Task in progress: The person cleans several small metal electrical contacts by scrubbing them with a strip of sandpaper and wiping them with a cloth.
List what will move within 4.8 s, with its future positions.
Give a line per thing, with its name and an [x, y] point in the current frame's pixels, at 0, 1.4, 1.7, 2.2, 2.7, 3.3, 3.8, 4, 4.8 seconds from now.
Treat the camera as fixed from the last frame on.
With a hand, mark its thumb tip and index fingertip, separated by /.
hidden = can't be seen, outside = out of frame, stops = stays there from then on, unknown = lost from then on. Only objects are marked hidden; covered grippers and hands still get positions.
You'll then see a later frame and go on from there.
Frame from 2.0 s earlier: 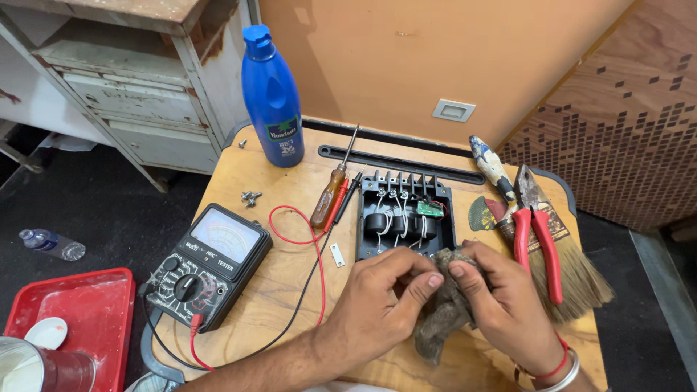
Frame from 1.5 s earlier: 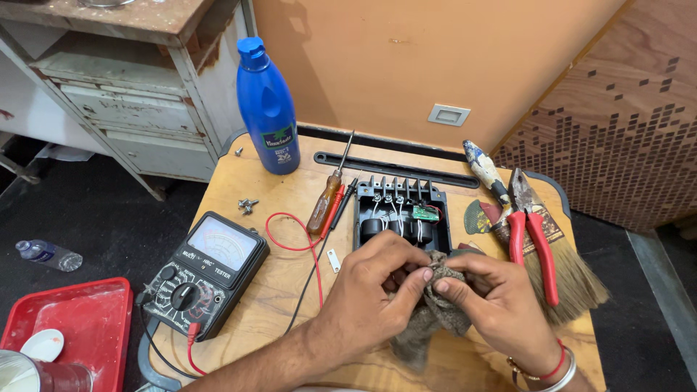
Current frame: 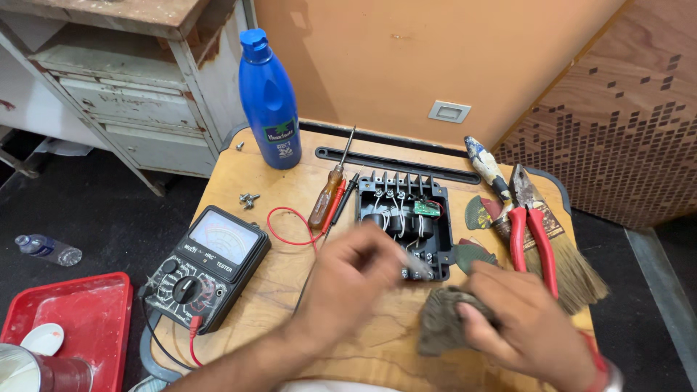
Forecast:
dirty gray-brown cloth: [446, 318] [507, 346] stops
folded maroon sandpaper strip: [468, 242] [479, 254] [473, 251] [451, 254] [420, 261] [413, 259] [388, 276] [406, 264] [404, 259]
small metal contact strip: [418, 265] [411, 250] [407, 246] [417, 251] [405, 252] [404, 258] [392, 249] [400, 255] [397, 258]
left hand: [398, 252]/[397, 261] [395, 254]/[399, 248] [391, 247]/[399, 242] [400, 259]/[404, 247] [402, 260]/[399, 250] [393, 256]/[389, 256] [381, 252]/[383, 253] stops
right hand: [466, 312]/[478, 304] [496, 270]/[501, 263] [483, 263]/[485, 242] [463, 246]/[440, 236] [425, 245]/[423, 228] [422, 241]/[427, 233] [407, 247]/[416, 241] [417, 243]/[424, 241] [411, 242]/[418, 240]

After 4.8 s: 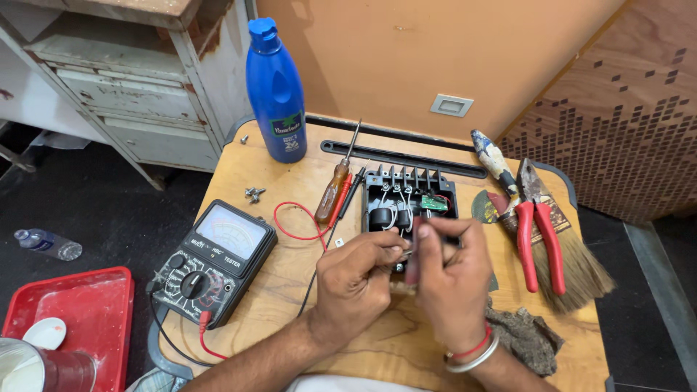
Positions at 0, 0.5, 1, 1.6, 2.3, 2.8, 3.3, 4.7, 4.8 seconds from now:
folded maroon sandpaper strip: [414, 254] [412, 261] [484, 219] [468, 226] [428, 249] [394, 268] [412, 272] [406, 273] [405, 275]
small metal contact strip: [407, 253] [375, 250] [347, 249] [383, 264] [396, 218] [377, 250] [385, 266] hidden hidden
black electrical housing with coils: [408, 211] [408, 211] [408, 211] [416, 219] [424, 185] [418, 183] stops
left hand: [390, 251]/[391, 249] [394, 248]/[394, 246] [371, 253]/[371, 231] [376, 259]/[371, 214] [392, 212]/[390, 176] [369, 255]/[368, 248] [378, 270]/[376, 262] [395, 300]/[388, 274] [399, 303]/[389, 281]
right hand: [421, 236]/[428, 234] [421, 239]/[428, 235] [495, 208]/[487, 211] [456, 220]/[469, 227] [470, 170]/[485, 173] [407, 285]/[398, 266] [466, 273]/[456, 259] [424, 288]/[412, 275] [425, 288]/[413, 277]

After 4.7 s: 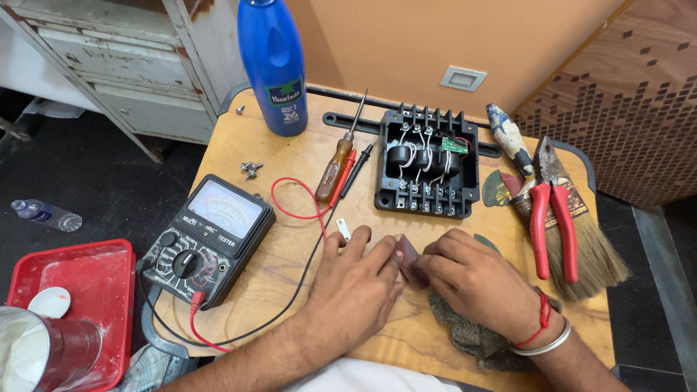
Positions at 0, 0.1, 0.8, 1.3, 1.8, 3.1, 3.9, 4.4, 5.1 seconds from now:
folded maroon sandpaper strip: [409, 261] [409, 264] [414, 276] [412, 276] [411, 275] [410, 274] [409, 260] [405, 258] [413, 265]
left hand: [397, 290]/[391, 262] [402, 293]/[391, 270] [398, 274]/[396, 262] [394, 273]/[393, 262] [394, 273]/[392, 264] [393, 277]/[388, 266] [387, 287]/[381, 269] [384, 289]/[386, 269] [375, 290]/[382, 266]
right hand: [429, 277]/[417, 264] [429, 278]/[417, 266] [423, 267]/[411, 259] [428, 275]/[409, 257] [427, 274]/[403, 248] [449, 278]/[427, 269] [431, 269]/[417, 255] [420, 270]/[406, 255] [425, 281]/[417, 257]

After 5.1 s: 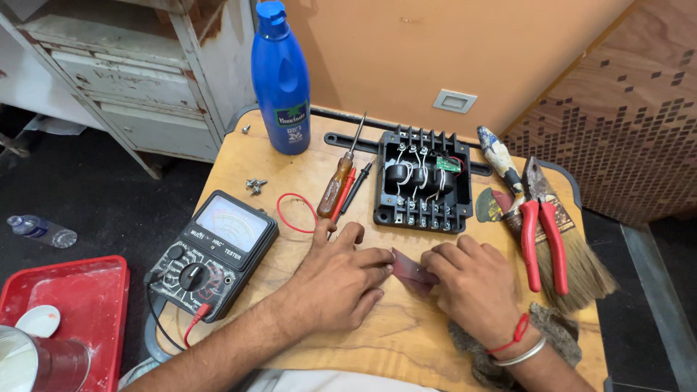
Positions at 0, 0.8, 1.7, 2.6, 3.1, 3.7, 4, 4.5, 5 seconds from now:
folded maroon sandpaper strip: [412, 272] [412, 274] [408, 264] [399, 261] [410, 263] [399, 264] [406, 262] [406, 263] [398, 258]
left hand: [375, 295]/[382, 273] [387, 275]/[387, 272] [391, 269]/[386, 258] stops
right hand: [423, 288]/[415, 264] [437, 260]/[434, 256] [438, 281]/[421, 262] [425, 279]/[408, 258] [435, 279]/[419, 256] [418, 278]/[412, 259] [429, 278]/[420, 259] [430, 276]/[419, 256] [422, 280]/[405, 257]

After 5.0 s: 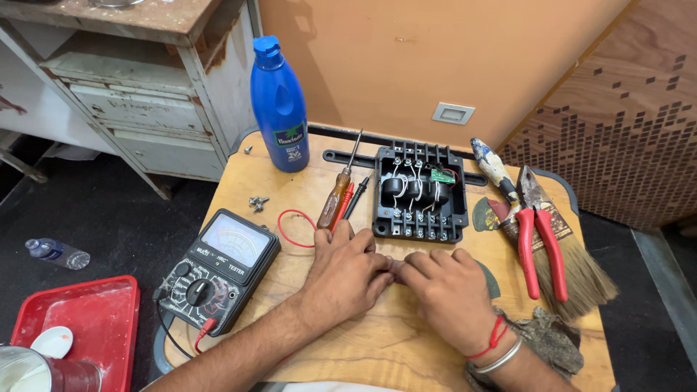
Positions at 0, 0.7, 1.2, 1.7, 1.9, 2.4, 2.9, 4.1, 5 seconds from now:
folded maroon sandpaper strip: [395, 269] [390, 269] [397, 272] [397, 271] [404, 273] [395, 271] [404, 272] [414, 275] [411, 274]
small metal contact strip: hidden hidden hidden hidden hidden hidden hidden [451, 265] [437, 261]
right hand: [420, 290]/[402, 267] [413, 286]/[402, 266] [417, 294]/[407, 272] [415, 285]/[406, 270] [424, 285]/[415, 269] [420, 284]/[405, 267] [426, 289]/[411, 268] [460, 263]/[455, 251] [443, 267]/[439, 246]

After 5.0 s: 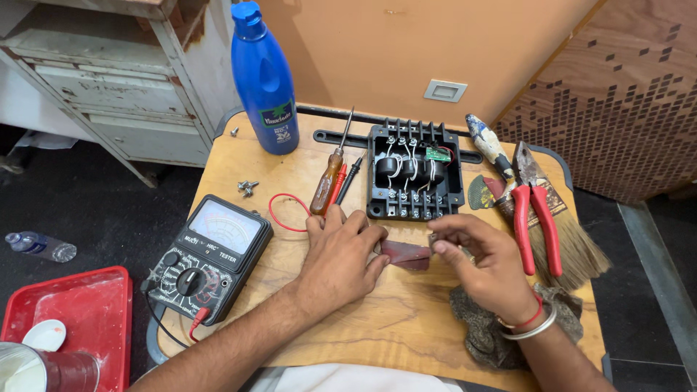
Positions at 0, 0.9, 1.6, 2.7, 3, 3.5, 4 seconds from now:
folded maroon sandpaper strip: [406, 255] [425, 236] [435, 229] [438, 234] [433, 239] [441, 224] [435, 233]
small metal contact strip: [432, 241] [435, 236] [428, 236] [434, 235] [444, 221] [435, 226] [444, 220]
left hand: [385, 261]/[380, 238] [412, 253]/[394, 252] [416, 255]/[402, 261] [416, 264]/[404, 268] [420, 260]/[410, 262] [420, 250]/[406, 252] [420, 253]/[405, 255]
right hand: [438, 247]/[434, 226] [441, 245]/[448, 228] [434, 247]/[443, 232] [436, 243]/[449, 233] [447, 230]/[458, 221] [439, 234]/[451, 222] [444, 229]/[457, 217]

